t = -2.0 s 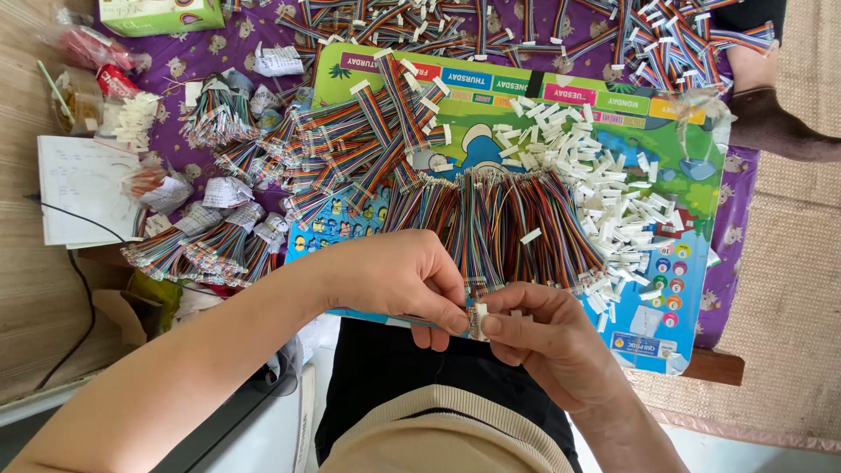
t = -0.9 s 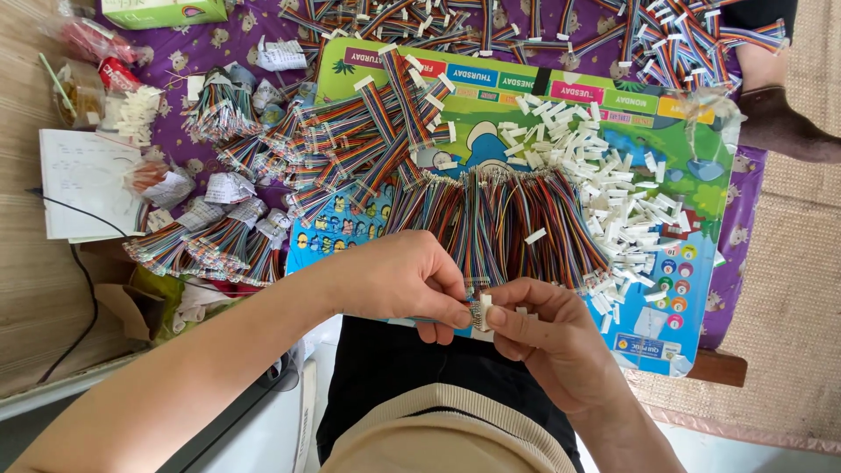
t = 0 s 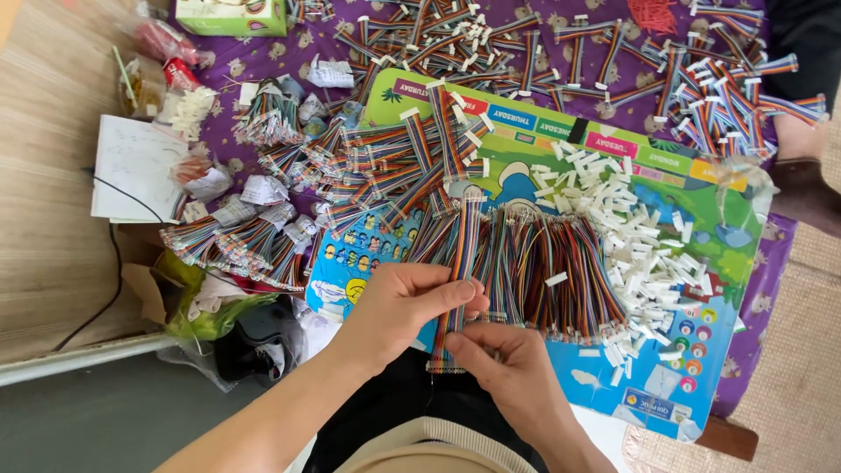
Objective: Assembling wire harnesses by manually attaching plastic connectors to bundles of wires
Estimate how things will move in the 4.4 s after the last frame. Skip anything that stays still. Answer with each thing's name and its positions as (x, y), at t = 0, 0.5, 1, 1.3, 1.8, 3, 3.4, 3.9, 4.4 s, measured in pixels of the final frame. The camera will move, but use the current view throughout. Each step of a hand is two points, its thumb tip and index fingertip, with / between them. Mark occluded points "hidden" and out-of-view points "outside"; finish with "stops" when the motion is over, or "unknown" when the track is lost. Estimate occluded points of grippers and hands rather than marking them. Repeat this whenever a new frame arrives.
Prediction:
rainbow ribbon cable: (457, 286) (430, 292) (449, 334) (471, 363) (514, 399) (549, 403) (548, 408) (538, 406) (541, 399)
small white plastic connector: hidden hidden hidden hidden hidden (614, 341) (603, 379) (612, 388) (609, 389)
left hand: (477, 286)/(486, 301) (463, 240)/(473, 254) (494, 293)/(496, 310) (530, 316)/(530, 336) (594, 349)/(594, 367) (635, 403)/(620, 413) (636, 417)/(618, 432) (628, 428)/(606, 435) (634, 427)/(612, 436)
right hand: (448, 338)/(451, 368) (481, 305)/(457, 292) (485, 264)/(473, 276) (525, 279)/(503, 300) (590, 316)/(563, 321) (627, 352)/(616, 322) (608, 384)/(588, 346) (621, 397)/(606, 376) (621, 399)/(605, 377)

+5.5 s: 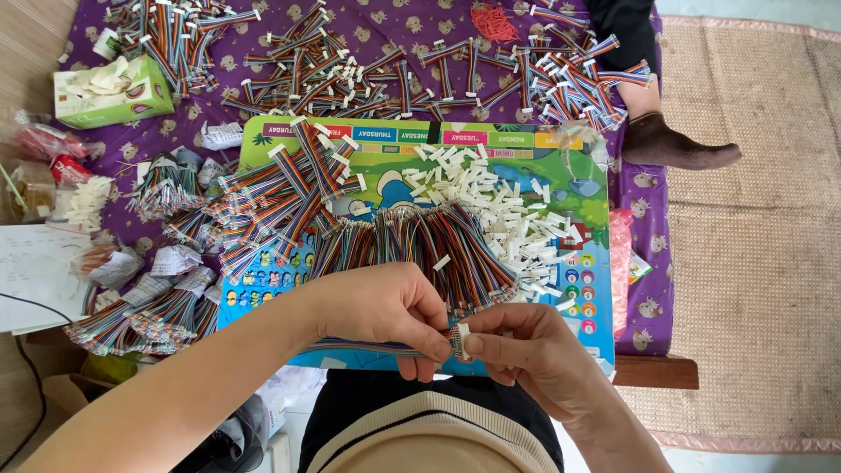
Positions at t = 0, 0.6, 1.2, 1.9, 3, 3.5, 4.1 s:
rainbow ribbon cable: (377, 347) (382, 340) (444, 305) (382, 334) (426, 298) (313, 193) (298, 225)
small white plastic connector: (464, 340) (465, 322) (460, 316) (465, 324) (458, 308) hidden hidden
left hand: (450, 358)/(439, 365) (455, 335)/(442, 354) (452, 326)/(432, 352) (446, 311)/(428, 329) (443, 310)/(418, 326) (335, 197)/(333, 178) (455, 278)/(459, 287)
right hand: (467, 345)/(460, 337) (468, 329)/(465, 319) (459, 323)/(462, 322) (467, 325)/(461, 322) (460, 312)/(455, 308) (508, 276)/(517, 273) (522, 267)/(513, 284)

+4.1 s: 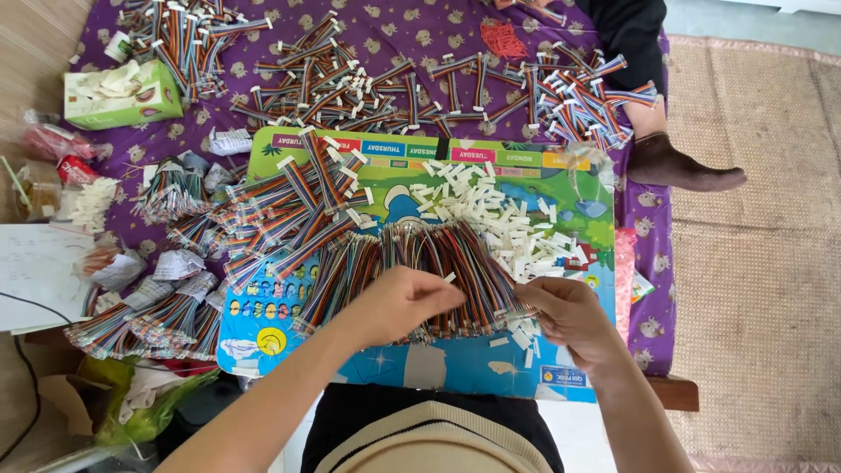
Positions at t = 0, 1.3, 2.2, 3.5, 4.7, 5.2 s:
rainbow ribbon cable: (497, 276) (433, 307) (427, 329) (388, 350) (396, 344) (452, 331)
left hand: (459, 301)/(463, 308) (463, 253)/(477, 260) (470, 297)/(479, 304) (461, 353)/(451, 369) (461, 349)/(439, 360) (466, 347)/(447, 363)
right hand: (525, 290)/(515, 305) (471, 346)/(496, 397) (518, 297)/(489, 263) (487, 349)/(478, 328) (476, 337)/(475, 329) (476, 340)/(475, 330)

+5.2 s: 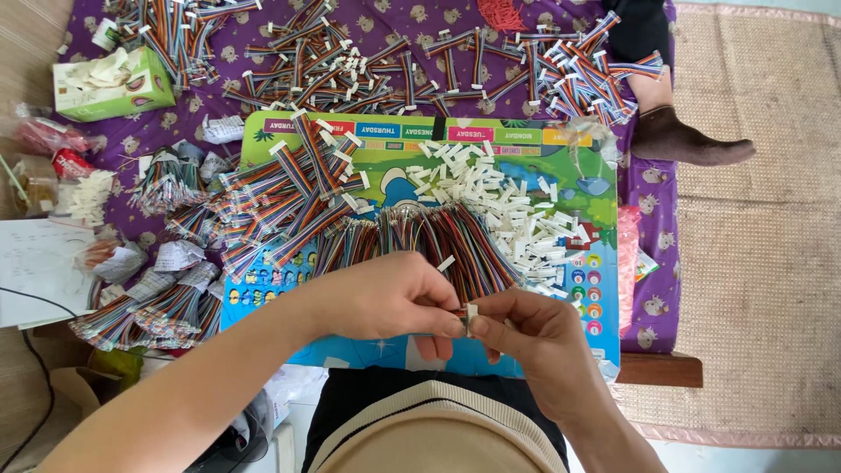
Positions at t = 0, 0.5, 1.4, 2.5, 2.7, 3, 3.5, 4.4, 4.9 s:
rainbow ribbon cable: (449, 317) (446, 312) (431, 323) (429, 306) (422, 308) (315, 194) hidden hidden hidden
small white plastic connector: (472, 318) (466, 312) (465, 313) (467, 304) (455, 306) hidden hidden hidden hidden
rainbow ribbon cable: hidden hidden hidden hidden hidden hidden (472, 220) (429, 334) (423, 342)
left hand: (463, 332)/(445, 349) (449, 320)/(431, 346) (443, 304)/(423, 335) (447, 321)/(424, 335) (444, 321)/(420, 330) (324, 197)/(322, 200) (483, 283)/(495, 283) (496, 290)/(481, 316) (487, 303)/(482, 324)
right hand: (475, 325)/(474, 315) (465, 319)/(466, 309) (467, 319)/(464, 308) (469, 312)/(465, 298) (456, 312)/(454, 303) (513, 280)/(526, 275) (507, 283)/(496, 288) (497, 261)/(470, 277) (492, 269)/(473, 272)

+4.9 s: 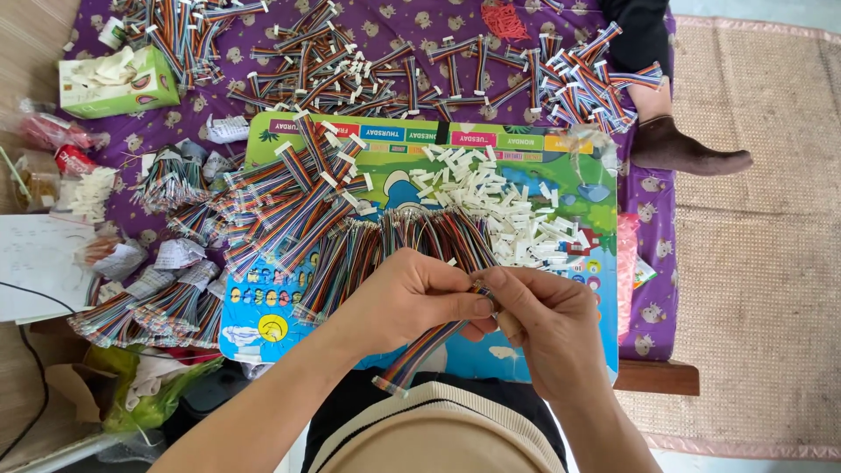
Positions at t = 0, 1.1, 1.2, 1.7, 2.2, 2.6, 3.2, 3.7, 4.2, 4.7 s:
rainbow ribbon cable: (426, 344) (415, 337) (412, 346) (409, 362) (387, 355) (387, 347) stops
small white plastic connector: hidden hidden hidden (466, 322) (478, 342) (476, 342) (473, 337) (479, 341) (475, 340) (479, 350)
left hand: (490, 306)/(485, 327) (469, 307)/(477, 315) (470, 327)/(473, 341) (466, 351)/(471, 361) (465, 350)/(456, 368) (463, 352)/(451, 365) (459, 351)/(441, 362) (467, 351)/(447, 362) (459, 351)/(443, 365) (463, 355)/(449, 371)
right hand: (495, 274)/(476, 276) (491, 310)/(487, 256) (484, 312)/(480, 291) (479, 322)/(467, 310) (488, 343)/(472, 335) (487, 344)/(475, 332) (480, 340)/(472, 328) (486, 341)/(482, 334) (483, 341)/(477, 332) (488, 353)/(476, 343)

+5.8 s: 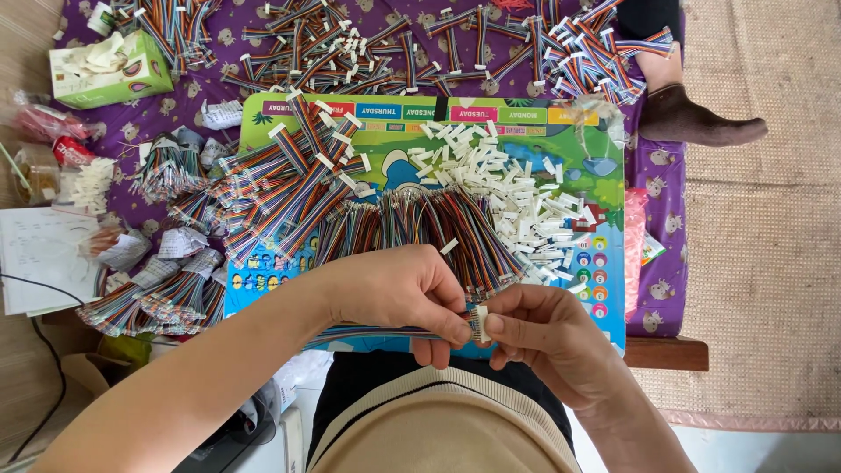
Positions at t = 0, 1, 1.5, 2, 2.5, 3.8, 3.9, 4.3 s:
rainbow ribbon cable: (386, 331) (439, 297) (436, 280) (369, 273) (293, 176) hidden hidden hidden
small white plastic connector: (482, 323) (479, 299) (474, 284) (471, 282) hidden hidden hidden hidden
rainbow ribbon cable: hidden hidden hidden hidden hidden (467, 201) (430, 236) (444, 192)
left hand: (469, 343)/(447, 349) (458, 310)/(440, 330) (460, 283)/(455, 275) (459, 286)/(456, 281) (312, 169)/(302, 166) (436, 217)/(441, 218) (410, 237)/(424, 226) (440, 254)/(450, 250)
right hand: (488, 324)/(486, 318) (485, 306)/(483, 294) (478, 287)/(476, 281) (476, 284)/(472, 282) (554, 193)/(590, 166) (537, 175)/(529, 174) (536, 166)/(527, 171) (473, 243)/(455, 248)

